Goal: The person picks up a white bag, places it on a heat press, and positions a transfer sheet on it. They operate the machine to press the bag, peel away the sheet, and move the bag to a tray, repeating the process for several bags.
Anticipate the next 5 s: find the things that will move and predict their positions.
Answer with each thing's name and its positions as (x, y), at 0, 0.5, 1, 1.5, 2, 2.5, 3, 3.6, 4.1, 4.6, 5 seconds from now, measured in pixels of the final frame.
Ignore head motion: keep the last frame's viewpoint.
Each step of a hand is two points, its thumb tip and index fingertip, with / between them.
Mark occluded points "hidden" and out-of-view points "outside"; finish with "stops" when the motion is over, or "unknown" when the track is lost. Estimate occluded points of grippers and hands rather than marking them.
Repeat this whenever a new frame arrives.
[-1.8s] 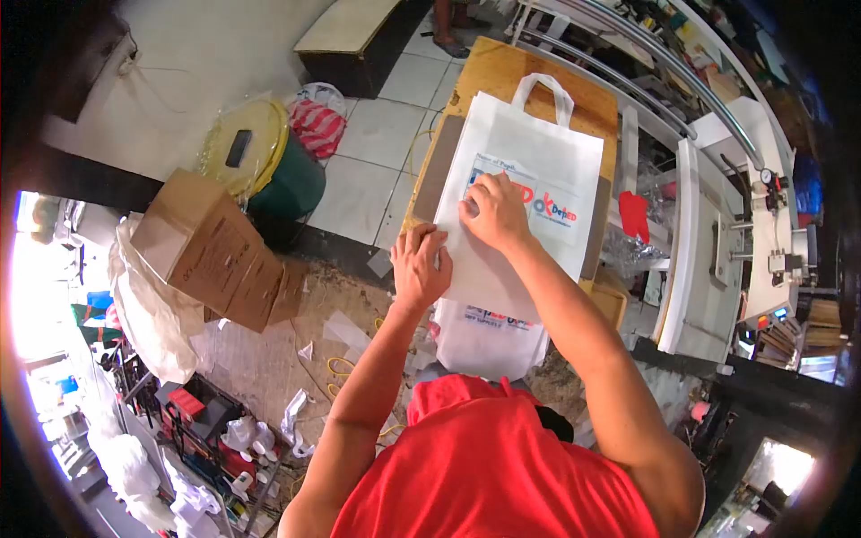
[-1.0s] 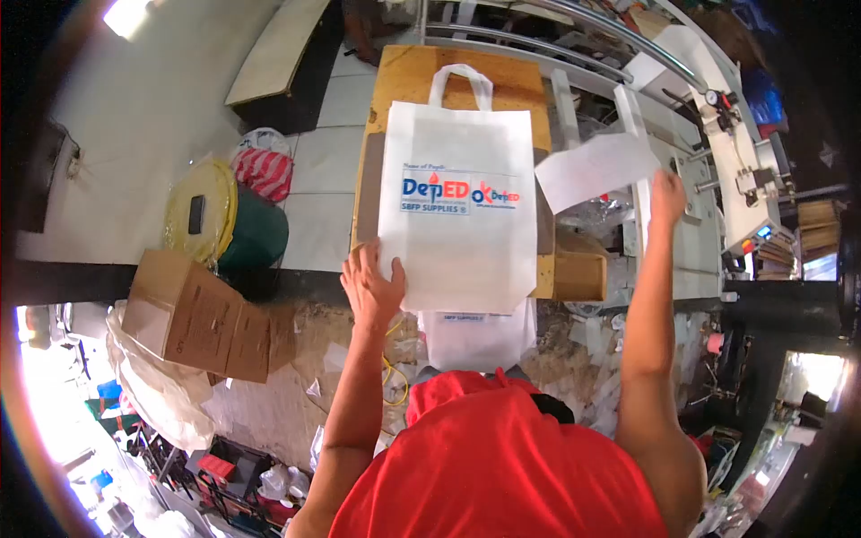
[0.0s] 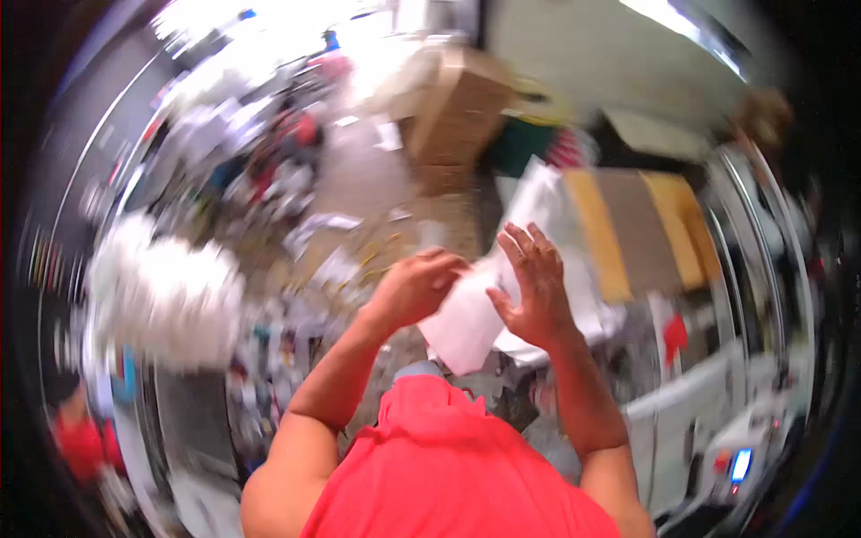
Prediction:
white printed tote bag: (487, 296) (250, 481) (200, 529) (202, 516) (205, 513) (205, 513) hidden hidden hidden hidden hidden
white printed tote bag: (585, 307) (585, 307) (585, 307) (585, 307) (585, 307) (585, 307) (585, 307) (532, 294) (543, 272) (559, 261) (591, 230)
left hand: (454, 275)/(462, 265) (233, 508)/(231, 504) outside outside outside outside (427, 300)/(432, 302) (430, 257)/(431, 256) (484, 269)/(491, 248) (525, 264)/(539, 265) (539, 190)/(554, 192)
right hand: (498, 289)/(504, 243) (224, 455)/(224, 452) (154, 519)/(152, 516) (185, 491)/(190, 483) (220, 477)/(221, 465) (526, 421)/(532, 427) (536, 372)/(538, 373) (579, 259)/(584, 255) (577, 286)/(580, 284) (543, 302)/(556, 290) (658, 243)/(659, 247)

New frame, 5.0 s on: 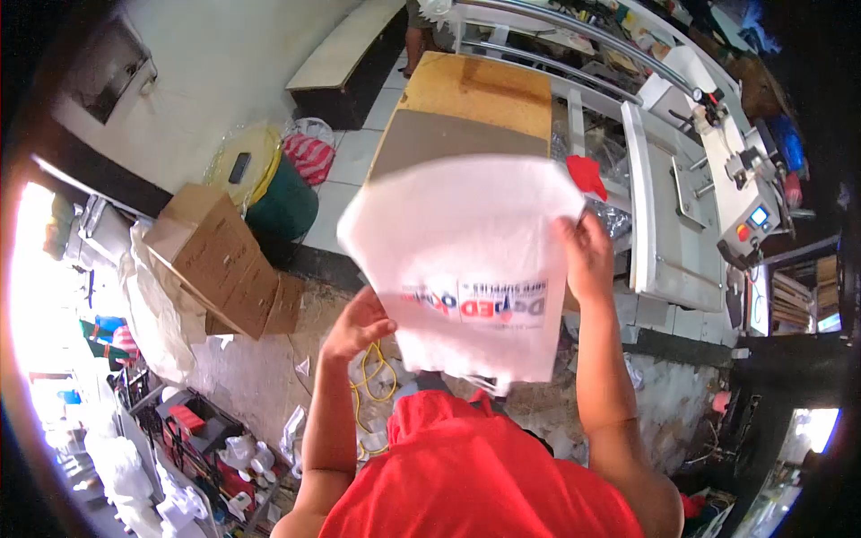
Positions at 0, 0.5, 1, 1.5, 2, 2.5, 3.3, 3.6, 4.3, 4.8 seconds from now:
white printed tote bag: (471, 269) (452, 174) (465, 160) stops
translucent transfer sheet: hidden (455, 168) (465, 152) (467, 150) (467, 150) (467, 150) hidden hidden hidden hidden
white sliding heat press head: (706, 182) (706, 182) (706, 182) (706, 182) (712, 179) (650, 145) (502, 114) (495, 100) (558, 90) (535, 75)
left hand: (393, 323)/(393, 282) (383, 203)/(377, 188) (392, 184)/(387, 177) (328, 220)/(327, 221) (312, 304)/(310, 307) (335, 326)/(334, 328) (349, 355)/(349, 349) (360, 340)/(362, 345) (537, 199)/(523, 199) (495, 148)/(475, 151)
right hand: (561, 216)/(558, 207) (521, 160)/(529, 163) (527, 147)/(534, 147) (694, 234)/(703, 233) (720, 251)/(732, 245) (659, 211)/(668, 212) (458, 145)/(471, 149) (509, 170)/(517, 152) (683, 236)/(690, 230) (704, 241)/(711, 235)

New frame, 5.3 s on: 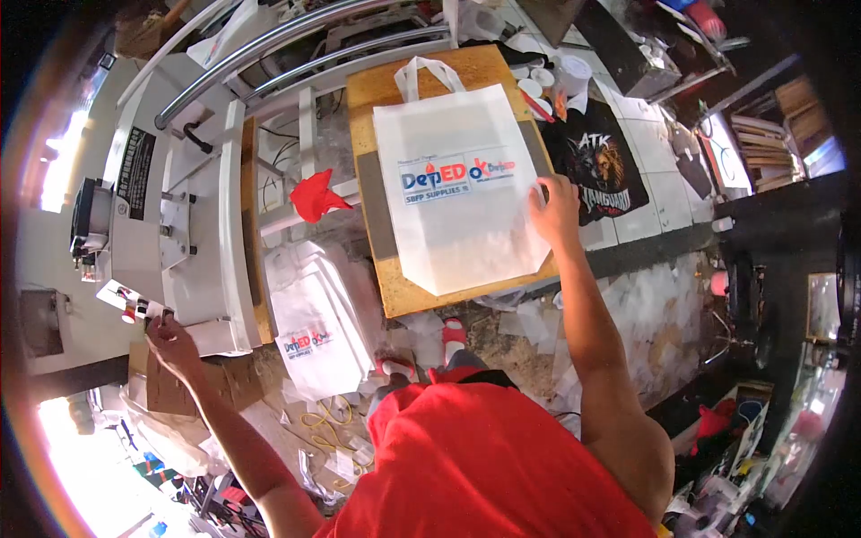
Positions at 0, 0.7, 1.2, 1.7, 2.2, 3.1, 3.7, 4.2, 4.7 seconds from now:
white printed tote bag: (460, 188) (460, 189) (455, 185) (461, 193) (459, 187) (452, 178) (448, 454) outside outside
translucent transfer sheet: (457, 178) (457, 178) (446, 179) (455, 168) (344, 207) (427, 455) hidden hidden hidden
white sliding heat press head: (148, 229) (175, 301) stops
left hand: (171, 310)/(163, 311) (382, 281)/(376, 275) (532, 185)/(515, 168) (451, 156)/(442, 161) (304, 245)/(309, 254) (432, 481)/(439, 485) (503, 492)/(465, 499) outside outside
right hand: (534, 187)/(542, 176) (534, 177)/(535, 171) (539, 230)/(539, 216) (537, 230)/(536, 215) (535, 226)/(535, 212) (410, 262)/(402, 259) (442, 509)/(434, 517) outside outside

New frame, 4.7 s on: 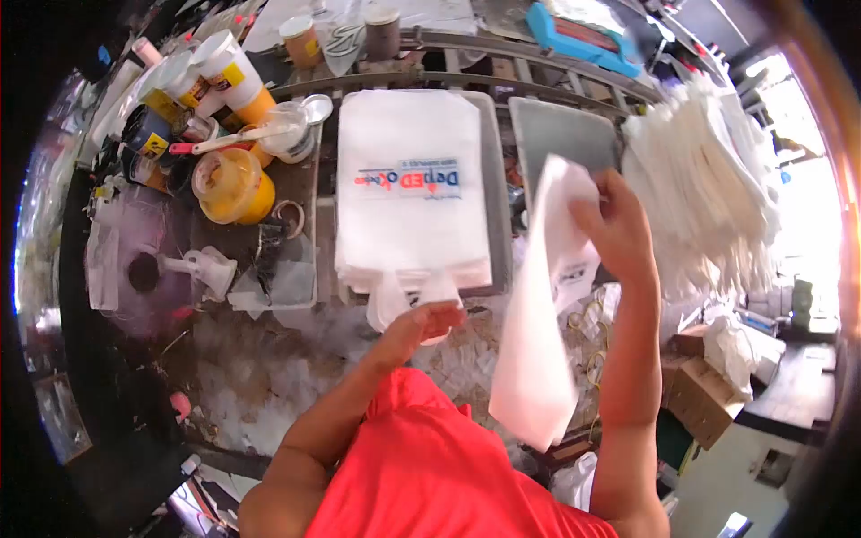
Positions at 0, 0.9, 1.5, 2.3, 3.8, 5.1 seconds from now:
white printed tote bag: (545, 303) (437, 192) (437, 192) hidden hidden hidden
white printed tote bag: (595, 489) (595, 489) (595, 489) (600, 484) outside outside
left hand: (428, 311)/(453, 298) (408, 234)/(413, 209) (586, 400)/(599, 395) (619, 400)/(616, 393) outside outside
right hand: (576, 206)/(582, 200) (554, 217)/(566, 210) (489, 534)/(485, 534) (596, 519)/(591, 524) outside outside

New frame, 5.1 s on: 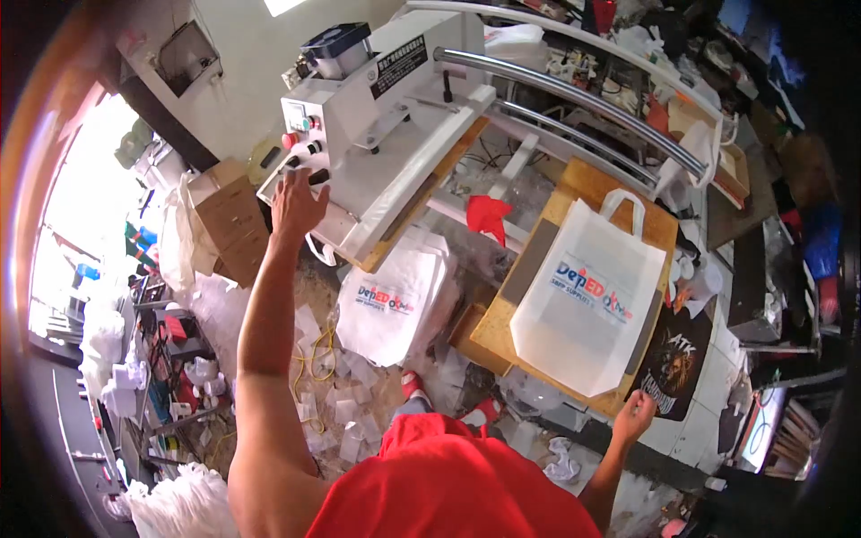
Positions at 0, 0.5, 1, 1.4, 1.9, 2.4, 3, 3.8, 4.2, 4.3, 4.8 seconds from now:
white sliding heat press head: (363, 134) (380, 123) (467, 177) (529, 225) (600, 210) (628, 233) (613, 240) (620, 235) (612, 230) stops
left hand: (327, 185)/(313, 169) (347, 190)/(335, 184) (454, 263)/(445, 251) (386, 324)/(395, 312) (332, 215)/(333, 209) (385, 182)/(387, 174) (343, 157)/(343, 153) (334, 160)/(333, 157) (323, 169)/(324, 161) (329, 160)/(331, 150) (334, 159)/(334, 157)
right hand: (635, 390)/(639, 389) (624, 393)/(628, 393) (487, 303)/(495, 289) (477, 272)/(493, 277) (566, 295)/(579, 314) (599, 320)/(609, 334) (598, 318)/(607, 335) (601, 319)/(612, 337) (600, 312)/(610, 329) stops

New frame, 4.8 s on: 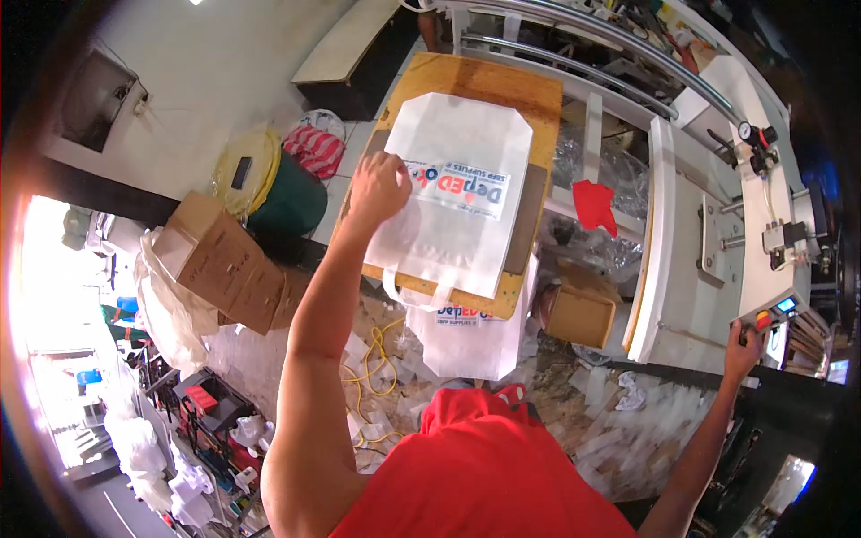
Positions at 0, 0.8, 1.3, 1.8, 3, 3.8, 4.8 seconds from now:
white printed tote bag: (451, 191) (451, 191) (441, 202) (461, 531) outside outside hidden
translucent transfer sheet: (453, 186) (434, 401) hidden hidden hidden hidden hidden
left hand: (404, 172)/(401, 168) (398, 384)/(397, 380) (372, 243)/(361, 241) outside/(449, 535) outside outside (449, 498)/(437, 491)
right hand: (738, 318)/(744, 327) (739, 317)/(744, 325) (737, 313)/(743, 321) (539, 490)/(530, 487) outside outside (539, 359)/(544, 356)

